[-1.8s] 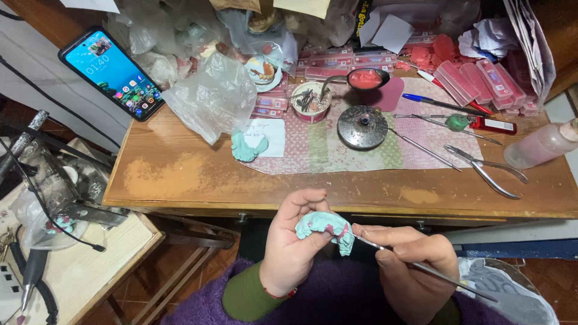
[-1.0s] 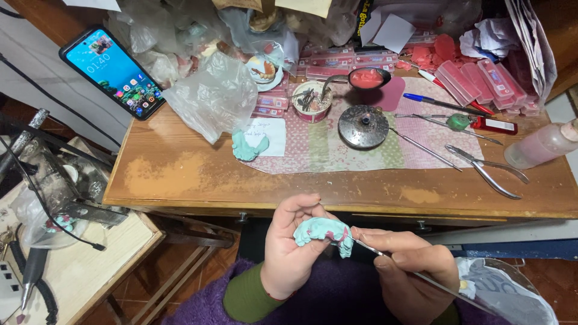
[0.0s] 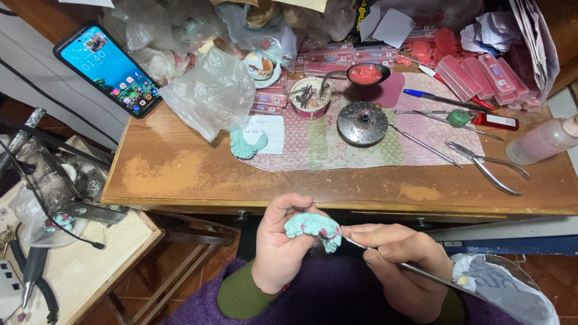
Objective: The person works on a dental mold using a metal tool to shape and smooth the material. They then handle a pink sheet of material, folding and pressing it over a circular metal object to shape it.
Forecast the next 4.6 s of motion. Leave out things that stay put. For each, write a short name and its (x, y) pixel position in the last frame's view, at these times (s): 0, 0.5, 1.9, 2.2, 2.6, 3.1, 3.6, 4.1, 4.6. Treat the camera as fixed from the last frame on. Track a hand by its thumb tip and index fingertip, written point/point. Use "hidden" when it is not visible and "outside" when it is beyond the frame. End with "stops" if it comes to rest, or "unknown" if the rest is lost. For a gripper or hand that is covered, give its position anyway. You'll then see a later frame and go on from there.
teal dental mold with pink wax: (313, 229) (315, 232) (289, 204) (305, 210) (316, 209) (305, 216) (300, 213) (314, 186) (316, 173)
flat-handled metal scalpel: (414, 269) (411, 271) hidden (457, 278) (361, 248) (355, 246) (384, 203) (430, 162) (437, 171)
left hand: (321, 235)/(307, 203) (321, 236)/(305, 197) (293, 203)/(276, 161) (303, 210)/(288, 162) (307, 224)/(292, 168) (309, 218)/(292, 169) (301, 212)/(291, 168) (313, 184)/(304, 143) (314, 170)/(306, 127)
right hand: (371, 256)/(381, 255) (373, 261)/(387, 256) (554, 272)/(557, 275) (446, 229)/(446, 238) (337, 238)/(364, 234) (333, 238)/(354, 231) (393, 223)/(389, 187) (418, 187)/(419, 187) (490, 134)/(491, 132)

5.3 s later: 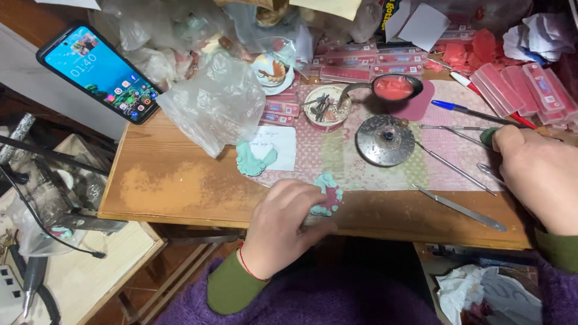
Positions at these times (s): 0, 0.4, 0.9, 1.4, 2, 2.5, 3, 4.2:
thin double-ended metal wax spatula: (479, 142) (521, 153) (446, 174) stops
left hand: (330, 222)/(323, 193) (318, 221)/(315, 176) (317, 222)/(313, 169) (314, 218)/(316, 166) (314, 219)/(316, 166) (314, 218)/(316, 167) (314, 219)/(318, 167) (328, 232)/(327, 184)
right hand: (508, 155)/(502, 144) (518, 172)/(509, 141) (440, 160)/(429, 154) (441, 160)/(428, 153) (439, 162)/(429, 155) (442, 162)/(430, 154) (441, 162)/(430, 155) (451, 166)/(440, 158)

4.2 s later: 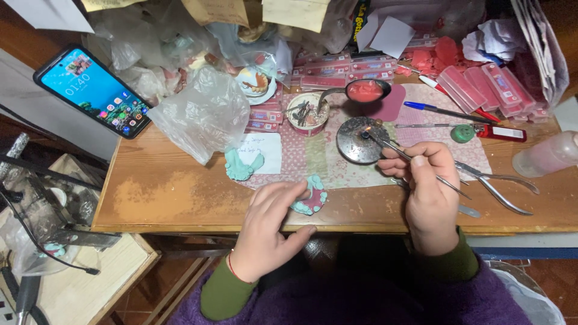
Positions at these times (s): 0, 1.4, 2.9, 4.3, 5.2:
teal dental mold with pink wax: (310, 196) (325, 178) stops
flat-handled metal scalpel: (464, 209) (443, 197) outside outside outside
thin double-ended metal wax spatula: (418, 165) (380, 184) outside outside outside
left hand: (310, 227)/(303, 180) (374, 154)/(387, 168) outside outside outside
right hand: (418, 156)/(409, 150) (434, 200)/(449, 195) outside outside outside

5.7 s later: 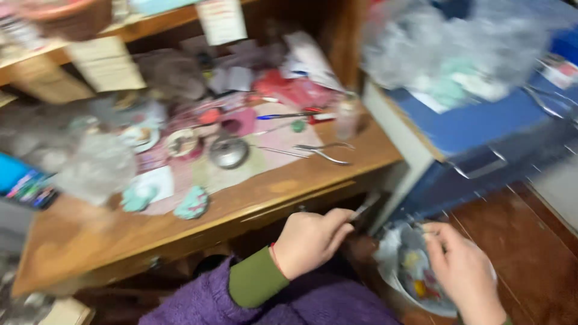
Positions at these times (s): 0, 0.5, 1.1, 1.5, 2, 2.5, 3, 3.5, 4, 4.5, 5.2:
teal dental mold with pink wax: (191, 203) (191, 203) (191, 203) (191, 203) (191, 203) (191, 203) (191, 203) (126, 236) (121, 238) stops
flat-handled metal scalpel: (421, 227) (211, 192) (150, 198) stops
thin double-ended metal wax spatula: (359, 212) (179, 251) (188, 259) (192, 229) (235, 174) (244, 171) (242, 172) (241, 173) (242, 173) (231, 184) (220, 247)
left hand: (350, 232)/(350, 220) (179, 256)/(190, 246) (187, 260)/(198, 255) (179, 262)/(197, 243) (134, 265)/(150, 243) (157, 264)/(151, 266) (152, 257)/(142, 246) (175, 260)/(162, 238) (169, 259)/(157, 230) (167, 257)/(158, 228) (165, 256)/(154, 228)
right hand: (427, 237)/(428, 229) (255, 189)/(253, 181) (196, 277)/(178, 272) (206, 245)/(206, 244) (233, 169)/(230, 167) (242, 167)/(239, 166) (240, 166)/(237, 165) (238, 168)/(234, 166) (238, 168)/(235, 167) (231, 182)/(220, 175) (216, 247)/(204, 244)

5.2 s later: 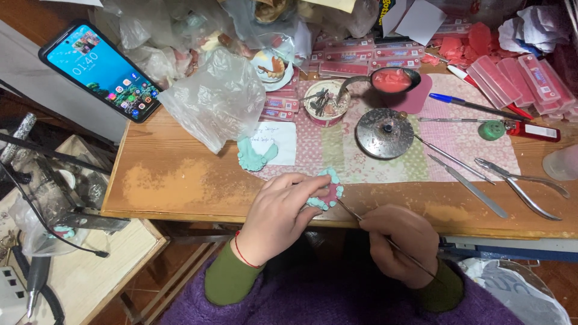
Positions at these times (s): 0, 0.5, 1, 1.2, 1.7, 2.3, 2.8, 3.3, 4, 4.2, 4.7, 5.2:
teal dental mold with pink wax: (326, 190) (327, 190) (327, 197) (327, 198) (327, 198) (327, 198) (332, 198) (337, 200) (334, 200) (331, 200) (316, 198) (178, 178)
thin double-ended metal wax spatula: (387, 237) (386, 237) (409, 222) (408, 222) (408, 223) (408, 221) (448, 242) (558, 216) (496, 160) (508, 162) (475, 151) (475, 151)
metal pliers: (517, 182) (517, 182) (517, 182) (517, 182) (517, 182) (517, 182) (517, 182) (517, 182) (470, 139) (456, 139) stops
left hand: (317, 210)/(328, 176) (317, 209)/(328, 176) (313, 212)/(328, 181) (311, 214)/(329, 181) (311, 212)/(329, 182) (310, 213)/(328, 182) (316, 215)/(331, 185) (322, 217)/(334, 184) (320, 216)/(333, 183) (318, 216)/(329, 183) (302, 219)/(312, 189) (180, 199)/(156, 174)
right hand: (375, 231)/(368, 222) (380, 233)/(370, 223) (389, 211)/(380, 210) (387, 212)/(378, 210) (385, 211)/(376, 211) (385, 211)/(377, 211) (447, 246)/(429, 238) (552, 228)/(546, 216) (494, 165)/(487, 154) (525, 170)/(502, 150) (500, 149)/(493, 148) (470, 168)/(467, 166)

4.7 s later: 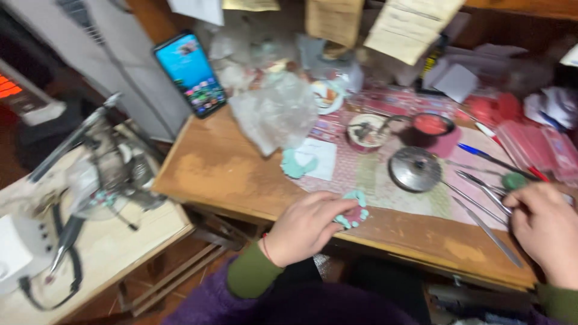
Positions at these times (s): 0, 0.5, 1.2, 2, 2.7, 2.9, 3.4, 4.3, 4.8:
teal dental mold with pink wax: (352, 210) (241, 169) (254, 131) (248, 148) stops
teal horseshoe-shaped dental mold: (297, 166) (297, 166) (297, 166) (288, 166) (388, 203) (386, 202) (368, 206) stops
clear crumpled plastic bag: (275, 110) (275, 110) (284, 112) (264, 118) stops
left hand: (337, 227)/(353, 200) (233, 188)/(222, 163) (254, 138)/(252, 123) (242, 162)/(235, 144) (298, 255)/(295, 230) (296, 246)/(285, 200) (191, 193)/(147, 177) (185, 184)/(147, 176) (189, 217)/(182, 207)
right hand: (519, 206)/(512, 205) (487, 224)/(484, 222) (412, 227)/(409, 222) (286, 185)/(287, 174) (384, 224)/(382, 210) (384, 224)/(390, 200) (380, 232)/(388, 211) (395, 230)/(405, 210) (464, 147)/(477, 137)

